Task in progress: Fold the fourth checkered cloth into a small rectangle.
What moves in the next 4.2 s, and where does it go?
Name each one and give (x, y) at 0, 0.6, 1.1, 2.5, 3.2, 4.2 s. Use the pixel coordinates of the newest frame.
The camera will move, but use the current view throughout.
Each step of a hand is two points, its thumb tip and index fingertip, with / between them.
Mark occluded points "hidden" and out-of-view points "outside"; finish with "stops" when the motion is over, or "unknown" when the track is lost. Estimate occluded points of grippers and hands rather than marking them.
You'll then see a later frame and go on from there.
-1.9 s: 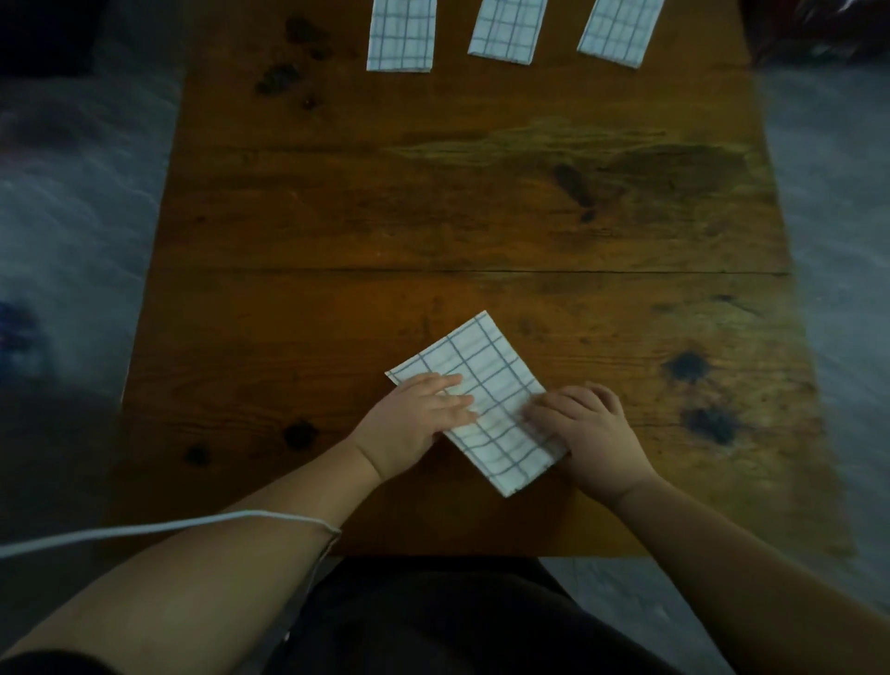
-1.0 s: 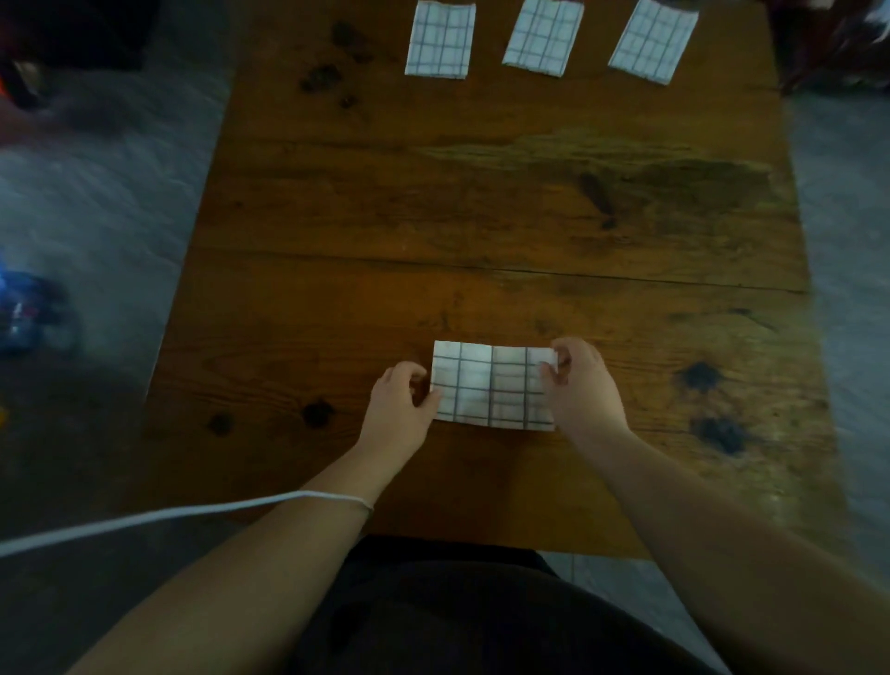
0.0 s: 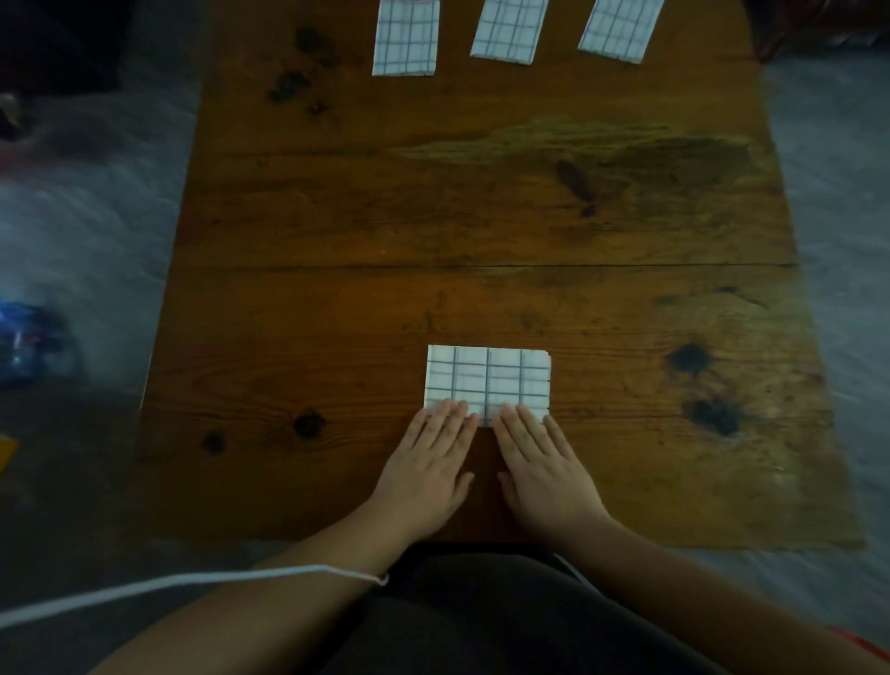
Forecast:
white checkered cloth: (487, 387) (489, 387) (489, 388) outside outside outside
left hand: (475, 469)/(471, 411) (468, 472)/(460, 415) (440, 448)/(447, 405) outside outside outside
right hand: (500, 468)/(500, 418) (514, 466)/(519, 412) (510, 425)/(499, 411) outside outside outside

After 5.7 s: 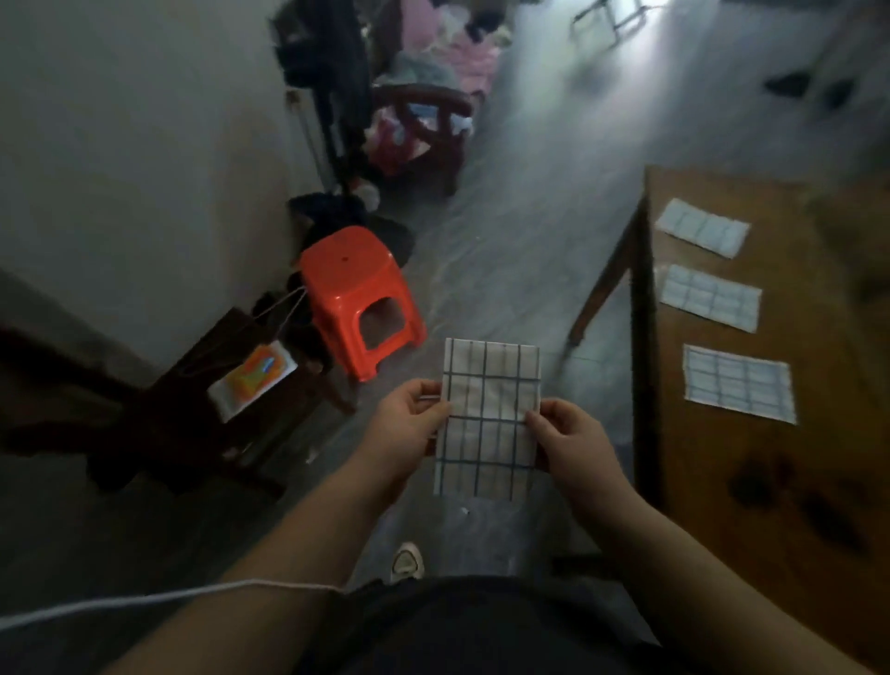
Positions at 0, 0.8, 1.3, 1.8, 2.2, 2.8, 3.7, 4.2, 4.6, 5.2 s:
white checkered cloth: (488, 419) (726, 449) (748, 491) (746, 492) stops
white checkered cloth: (738, 384) (738, 384) (738, 384) (738, 384) (738, 384) (738, 384) (731, 372) stops
left hand: (446, 411)/(451, 399) (731, 400)/(742, 403) (769, 450)/(769, 450) (739, 447)/(800, 467) (691, 455)/(770, 470) (691, 440)/(777, 467) (685, 342)/(739, 356) (683, 341)/(732, 353) (694, 314)/(738, 328) (675, 266)/(722, 278)
right hand: (529, 413)/(517, 413) (770, 477)/(763, 471) (787, 522)/(795, 530) (747, 518)/(791, 531) (722, 519)/(777, 529) (723, 504)/(783, 519) (699, 380)/(753, 387) (698, 379)/(750, 385) (711, 335)/(753, 340) (673, 289)/(723, 303)

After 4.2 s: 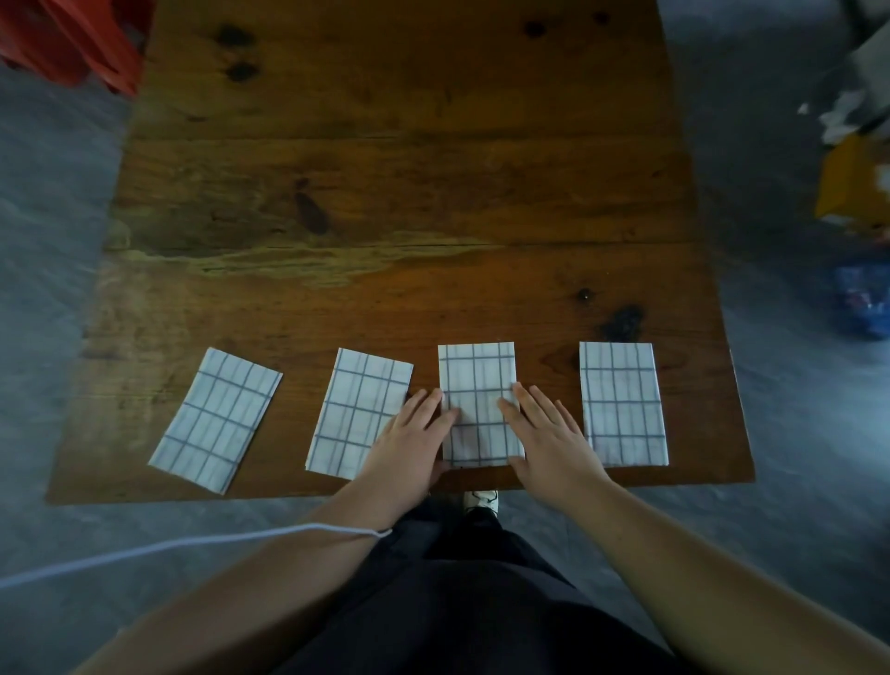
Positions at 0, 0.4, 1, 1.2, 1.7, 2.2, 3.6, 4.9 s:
white checkered cloth: (359, 413) (359, 413) (358, 415) (350, 408) (342, 407) (341, 406) (325, 406) (325, 406)
white checkered cloth: (216, 419) (216, 419) (216, 419) (216, 419) (216, 419) (216, 419) (211, 405) (195, 408)
left hand: (449, 459)/(456, 400) (413, 452)/(428, 399) (308, 463)/(329, 401) (307, 462)/(321, 403) (300, 460)/(310, 402) (303, 461)/(311, 403) (157, 463)/(167, 403) (149, 429)/(167, 375)
right hand: (508, 448)/(503, 388) (461, 446)/(455, 390) (362, 474)/(378, 405) (364, 466)/(371, 392) (356, 461)/(366, 393) (356, 459)/(367, 392) (209, 455)/(216, 392) (205, 436)/(232, 379)

